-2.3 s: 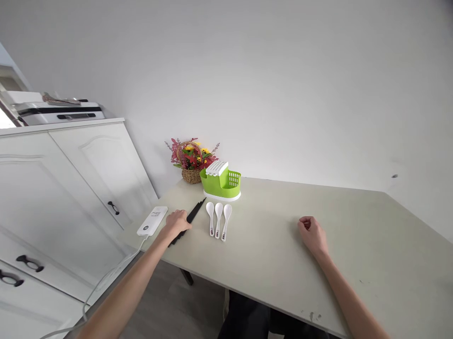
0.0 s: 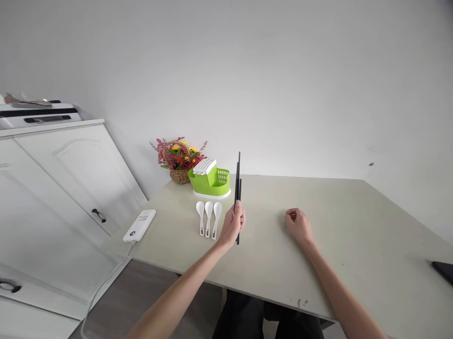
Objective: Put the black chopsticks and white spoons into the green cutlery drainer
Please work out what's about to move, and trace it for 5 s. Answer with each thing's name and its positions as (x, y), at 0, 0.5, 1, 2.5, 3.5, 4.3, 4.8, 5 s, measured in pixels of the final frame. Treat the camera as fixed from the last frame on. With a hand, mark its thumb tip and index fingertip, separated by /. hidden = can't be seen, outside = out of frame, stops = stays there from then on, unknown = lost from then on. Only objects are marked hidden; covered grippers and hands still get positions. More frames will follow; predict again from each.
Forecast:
pair of black chopsticks: (237, 198) (244, 195) (249, 194) (255, 224) (248, 226) stops
pair of black chopsticks: (237, 198) (243, 195) (248, 194) (255, 225) (248, 235) stops
pair of black chopsticks: (237, 198) (246, 195) (250, 194) (256, 226) (250, 238) stops
white spoon: (217, 218) (217, 218) (217, 218) (217, 218) (218, 213) (217, 208) (267, 211) (276, 215)
white spoon: (200, 217) (200, 217) (200, 217) (200, 217) (201, 209) (213, 207) (261, 210) (270, 214)
white spoon: (208, 218) (208, 218) (208, 218) (208, 218) (209, 210) (215, 208) (264, 210) (272, 214)
left hand: (241, 202)/(241, 217) (253, 200)/(246, 216) (260, 198)/(251, 211) (249, 238)/(249, 226) (217, 222)/(209, 209) (214, 216)/(212, 217) (259, 220)/(258, 219) (269, 224)/(267, 225)

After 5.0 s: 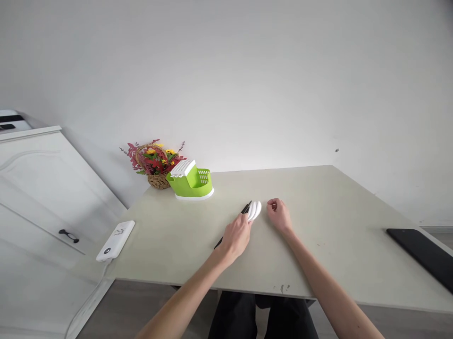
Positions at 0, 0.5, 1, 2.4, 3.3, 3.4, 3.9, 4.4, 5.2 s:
green cutlery drainer: (191, 182) (191, 182) (191, 182) (194, 183) (254, 181) (258, 181) (261, 184) stops
white spoon: (256, 212) (263, 220) hidden (269, 236) stops
white spoon: (251, 211) (260, 220) hidden (257, 233) stops
white spoon: (253, 211) (261, 220) hidden (263, 233) stops
left hand: (250, 222)/(249, 222) (259, 228)/(259, 228) (265, 233)/(266, 230) (190, 172)/(192, 163) (258, 169)/(260, 164) (263, 170)/(264, 166) (232, 187)/(232, 187) (236, 242)/(229, 231) (226, 248)/(229, 247)
right hand: (267, 204)/(268, 205) (261, 203)/(258, 205) (263, 212)/(257, 207) (276, 203)/(273, 202) (273, 202)/(271, 201) (273, 202)/(271, 201) (280, 200)/(278, 198) (283, 205)/(282, 203) (269, 218)/(267, 217)

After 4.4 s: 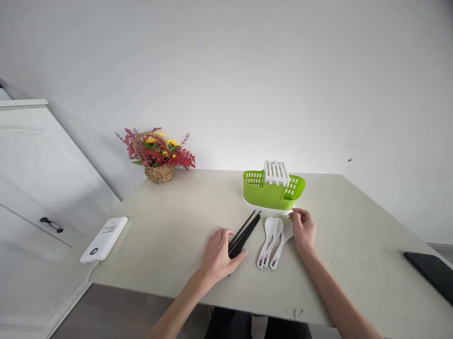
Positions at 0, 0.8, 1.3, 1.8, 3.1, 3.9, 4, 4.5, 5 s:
pair of black chopsticks: (239, 234) (242, 237) (242, 237) (235, 232) (229, 209) (231, 212) (230, 212) (232, 212) (243, 169)
left hand: (244, 252)/(236, 239) (230, 258)/(234, 255) (237, 253)/(234, 251) (230, 244)/(229, 249) (229, 224)/(237, 227) (231, 228)/(237, 230) (231, 229)/(237, 230) (229, 230)/(235, 230) (224, 228)/(229, 220)
right hand: (295, 214)/(293, 211) (287, 231)/(283, 229) (270, 230)/(264, 233) (258, 223)/(255, 226) (218, 203)/(226, 210) (226, 195)/(234, 203) (225, 193)/(231, 200) (227, 195)/(235, 203) (256, 138)/(268, 147)

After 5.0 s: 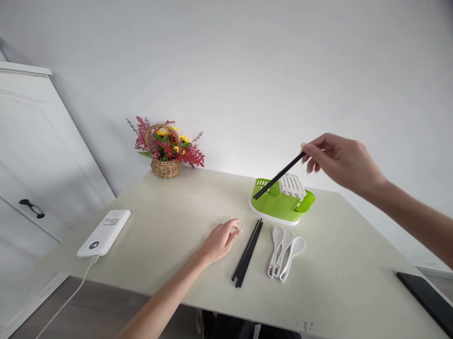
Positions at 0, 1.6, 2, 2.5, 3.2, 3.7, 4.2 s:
pair of black chopsticks: (246, 251) (246, 251) (248, 249) (237, 241) (256, 215) (252, 218) (258, 222)
left hand: (240, 231)/(243, 224) (246, 239)/(243, 243) (252, 246)/(245, 246) (239, 239)/(236, 240) (258, 221)/(255, 223) (256, 228)/(254, 230) (256, 235)/(255, 233)
right hand: (302, 147)/(306, 157) (293, 233)/(282, 226) (307, 255)/(291, 250) (311, 279)/(291, 274) (307, 239)/(295, 238) (268, 201)/(263, 189) (268, 201)/(271, 210)

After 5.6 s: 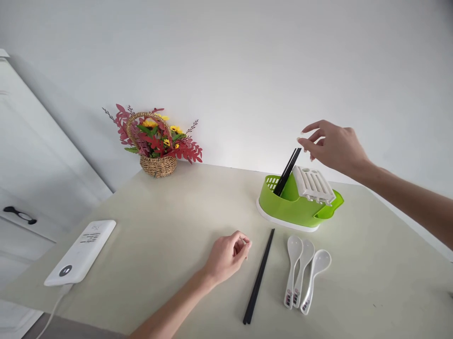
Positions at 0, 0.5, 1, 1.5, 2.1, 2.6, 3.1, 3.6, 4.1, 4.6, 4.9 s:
pair of black chopsticks: (259, 276) (259, 276) (266, 252) (286, 245) (290, 257) (287, 249) (326, 153) (281, 174) (284, 168) stops
white spoon: (315, 278) (315, 278) (315, 278) (315, 278) (315, 278) (315, 278) (315, 278) (315, 278) (315, 278) (316, 274) (333, 279)
left hand: (251, 244)/(250, 248) (271, 275)/(259, 263) (256, 269)/(263, 273) (291, 260)/(287, 258) (288, 277)/(284, 270) (284, 274)/(283, 267) (256, 234)/(254, 231) (259, 238)/(258, 241) (260, 237)/(257, 244) (264, 240)/(259, 246) (265, 242)/(259, 248)
right hand: (298, 143)/(300, 139) (326, 267)/(325, 271) (337, 307)/(340, 318) (334, 265)/(318, 245) (313, 246)/(335, 271) (317, 240)/(324, 258) (370, 113)/(366, 130) (286, 151)/(289, 156) (332, 219)/(323, 220) (327, 250)/(327, 256) (341, 251)/(346, 262)

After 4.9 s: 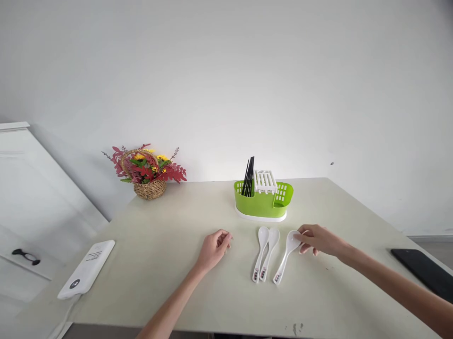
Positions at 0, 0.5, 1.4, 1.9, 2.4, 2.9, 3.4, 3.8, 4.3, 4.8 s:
white spoon: (287, 255) (257, 175) (247, 194) stops
white spoon: (260, 252) (260, 252) (260, 252) (260, 252) (259, 248) (220, 236) (219, 169) (240, 176) (237, 186) (240, 191)
left hand: (233, 235)/(232, 243) (231, 237)/(231, 245) (230, 241)/(231, 248) (235, 239)/(234, 246) (268, 235)/(258, 231) (227, 216)/(220, 225) (208, 155)/(206, 157) (231, 167)/(229, 167) (234, 186)/(233, 187) (231, 194)/(235, 187)
right hand: (293, 233)/(299, 241) (275, 167)/(274, 168) (254, 199)/(248, 197) (300, 235)/(292, 224) (311, 239)/(307, 231) (310, 241)/(306, 236) (310, 242)/(305, 237) (311, 241)/(307, 238) stops

